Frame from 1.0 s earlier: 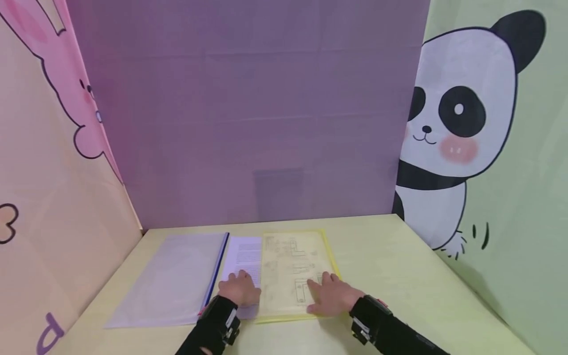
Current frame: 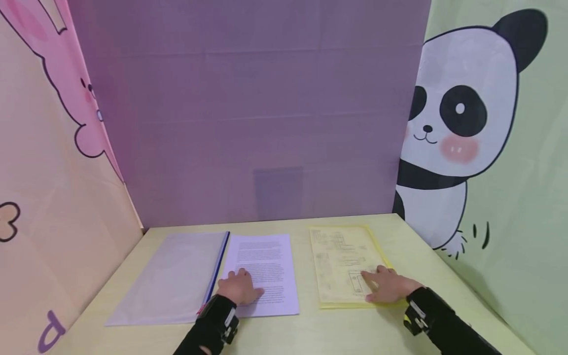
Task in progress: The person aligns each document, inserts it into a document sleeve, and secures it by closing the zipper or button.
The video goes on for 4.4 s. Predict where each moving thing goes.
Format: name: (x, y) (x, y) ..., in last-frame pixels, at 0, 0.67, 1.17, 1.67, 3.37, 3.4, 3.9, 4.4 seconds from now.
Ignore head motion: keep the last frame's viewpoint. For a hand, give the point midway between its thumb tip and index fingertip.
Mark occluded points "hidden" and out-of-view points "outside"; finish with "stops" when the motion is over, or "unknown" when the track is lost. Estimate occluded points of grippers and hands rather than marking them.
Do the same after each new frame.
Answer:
yellow zipper sleeve with diagram sheet: (350, 264) (364, 261) (372, 260) (379, 260) stops
left hand: (255, 285) (255, 285) (255, 285) (255, 285) (145, 285) (143, 288) (136, 301) (131, 272)
right hand: (364, 285) (377, 282) (387, 281) (357, 273) (273, 299) stops

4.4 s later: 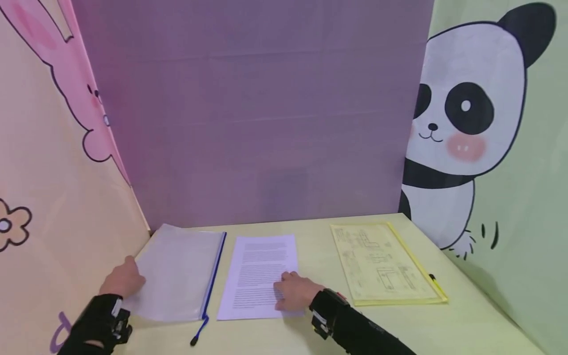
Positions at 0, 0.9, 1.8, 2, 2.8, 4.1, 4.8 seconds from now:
clear sleeve with blue zipper: (177, 273) (217, 221) (274, 226) (283, 239) (297, 274) (310, 273) (311, 271)
left hand: (137, 272) (189, 213) (240, 234) (251, 245) (266, 280) (299, 304) (306, 312)
right hand: (278, 299) (282, 278) (297, 254) (310, 259) (325, 290) (329, 337) (313, 341)

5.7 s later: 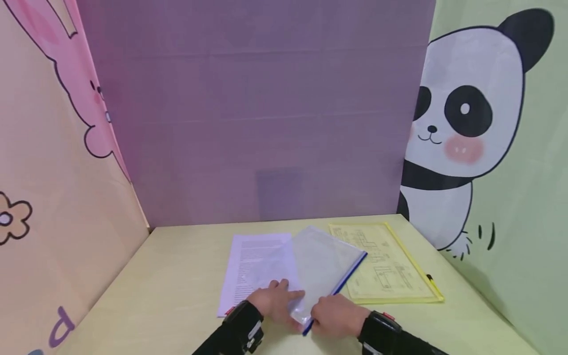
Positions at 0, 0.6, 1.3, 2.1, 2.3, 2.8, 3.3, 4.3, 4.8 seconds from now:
right hand: (318, 327) (319, 326) (322, 318) (327, 311) (330, 307) (333, 303) (338, 300) (343, 293) (345, 290)

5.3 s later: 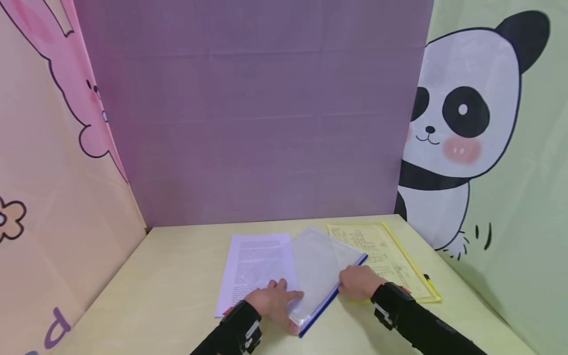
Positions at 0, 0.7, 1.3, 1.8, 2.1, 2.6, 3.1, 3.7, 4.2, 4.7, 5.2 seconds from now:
right hand: (345, 289) (351, 287) (358, 284) (361, 283) (364, 282) (373, 280) (377, 278) (382, 276) (384, 275) (390, 272) (403, 266)

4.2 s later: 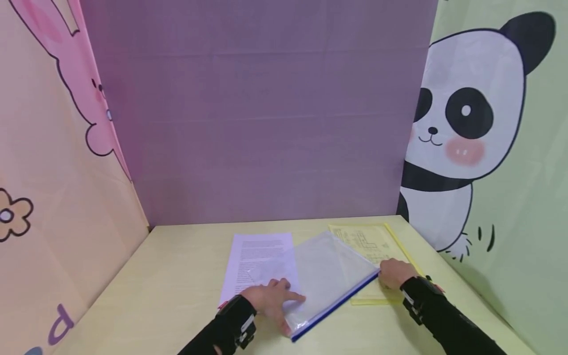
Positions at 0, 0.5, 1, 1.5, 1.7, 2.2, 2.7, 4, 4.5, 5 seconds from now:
clear sleeve with blue zipper: (319, 276) (318, 276) (317, 276) (318, 276) (317, 276) (312, 270) (305, 269) stops
left hand: (300, 316) (300, 316) (299, 316) (300, 316) (300, 317) (302, 310) (294, 306) (290, 304) (242, 282) (237, 279)
right hand: (386, 276) (392, 272) (405, 266) (394, 273) (375, 276) (339, 290) (315, 308) (315, 296) stops

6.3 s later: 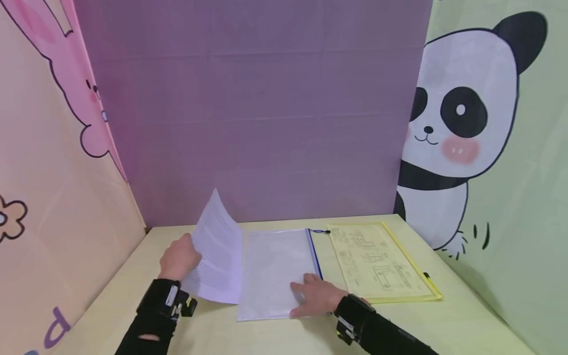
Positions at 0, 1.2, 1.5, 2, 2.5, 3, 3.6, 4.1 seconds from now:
clear sleeve with blue zipper: (279, 273) (270, 296) (270, 296) (270, 296) (270, 296) (270, 296) (269, 275) (268, 273)
white printed text document: (216, 252) (265, 215) (277, 220) (289, 230) (315, 217) (333, 215) (348, 226) (357, 230)
left hand: (194, 250) (241, 225) (255, 232) (269, 243) (271, 267) (301, 287) stops
right hand: (291, 299) (295, 243) (301, 235) (309, 245) (332, 235) (346, 234) (360, 243) (367, 246)

